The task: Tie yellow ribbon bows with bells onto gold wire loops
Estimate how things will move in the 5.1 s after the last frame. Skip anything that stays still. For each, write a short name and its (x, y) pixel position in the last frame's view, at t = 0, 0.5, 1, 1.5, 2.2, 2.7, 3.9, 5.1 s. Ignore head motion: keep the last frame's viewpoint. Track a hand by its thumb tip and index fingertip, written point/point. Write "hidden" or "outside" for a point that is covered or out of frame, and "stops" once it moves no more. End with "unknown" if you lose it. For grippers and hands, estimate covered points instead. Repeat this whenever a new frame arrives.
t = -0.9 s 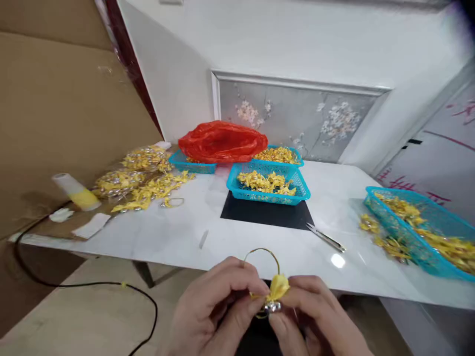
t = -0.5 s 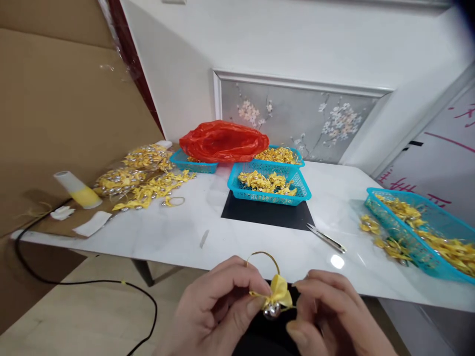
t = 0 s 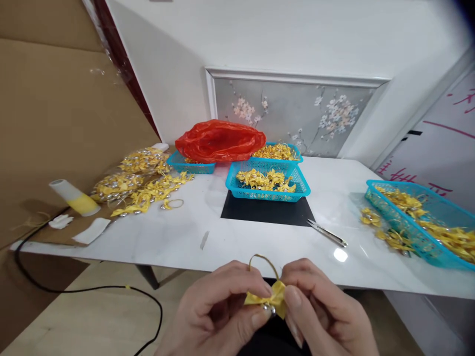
yellow ribbon bow with bell and gold wire loop: (270, 295) (269, 290) (270, 291) (252, 274) (239, 257) (243, 256) (226, 260) (226, 260)
left hand: (268, 311)/(277, 299) (265, 305)/(274, 289) (271, 304)/(277, 294) (246, 288)/(243, 270) (242, 270)/(231, 256) (249, 262)/(235, 258) (222, 279)/(214, 252) (220, 275)/(215, 250)

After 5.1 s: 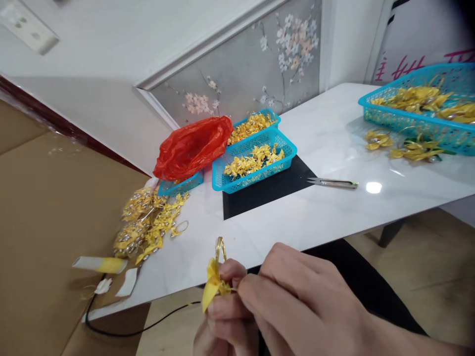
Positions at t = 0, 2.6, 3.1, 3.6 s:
yellow ribbon bow with bell and gold wire loop: (215, 280) (218, 283) (265, 286) (272, 293)
left hand: (224, 290)/(216, 265) (245, 283)/(249, 265) unknown
right hand: (247, 289)/(263, 322) (246, 279)/(263, 304) (277, 274)/(265, 300) (275, 282)/(264, 292)

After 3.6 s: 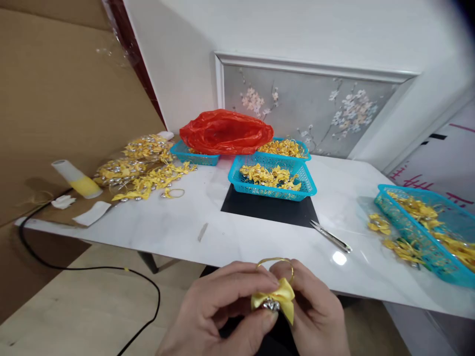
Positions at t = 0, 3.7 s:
yellow ribbon bow with bell and gold wire loop: (276, 295) (254, 271)
left hand: (270, 311)/(289, 291) (248, 285)/(251, 278)

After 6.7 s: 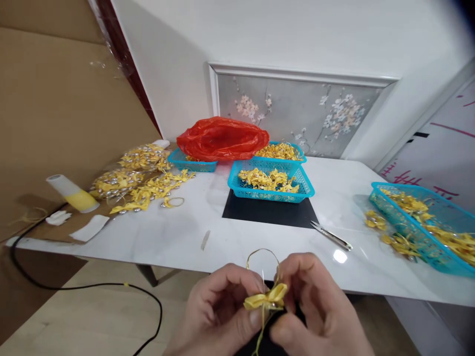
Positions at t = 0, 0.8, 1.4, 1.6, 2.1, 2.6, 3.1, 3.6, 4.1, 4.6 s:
yellow ribbon bow with bell and gold wire loop: (267, 293) (271, 295) (267, 291) (269, 289) (267, 284) (264, 285) (266, 298) (264, 289) (254, 261) (249, 253)
left hand: (270, 306)/(262, 300) (275, 302)/(270, 294) (272, 295)/(264, 283) (271, 290)/(262, 274) (272, 291)/(259, 268) (275, 305)/(262, 270) (257, 287)/(253, 253) (256, 280)/(263, 271) (257, 264)/(250, 242) (245, 257)/(242, 223)

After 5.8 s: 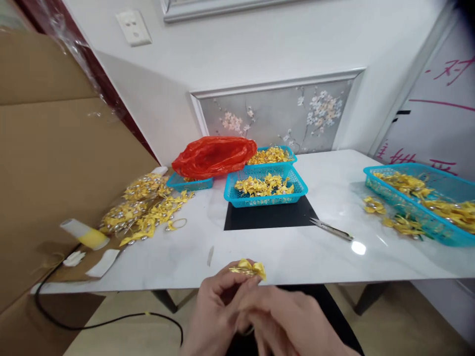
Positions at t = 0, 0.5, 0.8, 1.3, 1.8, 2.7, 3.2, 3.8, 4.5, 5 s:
yellow ribbon bow with bell and gold wire loop: (249, 268) (247, 270) (247, 270) (248, 270) (244, 274) (249, 268) (250, 271) (249, 270) (246, 279) (247, 279)
left hand: (264, 281)/(264, 283) (253, 281)/(259, 299) (246, 279)/(249, 304) (244, 278)/(249, 300) (239, 275)/(244, 297) (245, 284)/(259, 296) (245, 280)/(258, 287) (245, 280)/(257, 285) (245, 279)/(250, 298) (240, 277)/(244, 296)
right hand: (249, 310)/(245, 311) (268, 286)/(252, 279) (271, 282)/(254, 276) (267, 280)/(251, 276) (261, 281)/(248, 275) (255, 273)/(251, 282) (260, 271)/(258, 286) (261, 278)/(245, 280) (270, 269)/(262, 273) (299, 228)/(300, 232)

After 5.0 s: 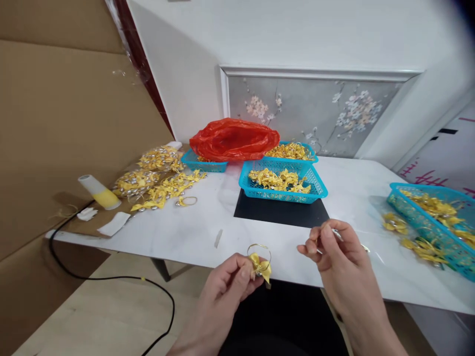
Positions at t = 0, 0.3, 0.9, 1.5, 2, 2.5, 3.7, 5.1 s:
left hand: (254, 262)/(256, 281) (253, 259)/(258, 278) (262, 264)/(265, 280) (257, 257)/(257, 275) (254, 254)/(256, 269) (261, 261)/(260, 271) (253, 258)/(248, 273) (256, 263)/(253, 274)
right hand: (325, 226)/(323, 231) (334, 223)/(334, 227) (277, 273)/(262, 274) (275, 270)/(264, 273) (282, 268)/(274, 281) (276, 273)/(263, 268) (271, 273)/(259, 277) (274, 272)/(260, 282)

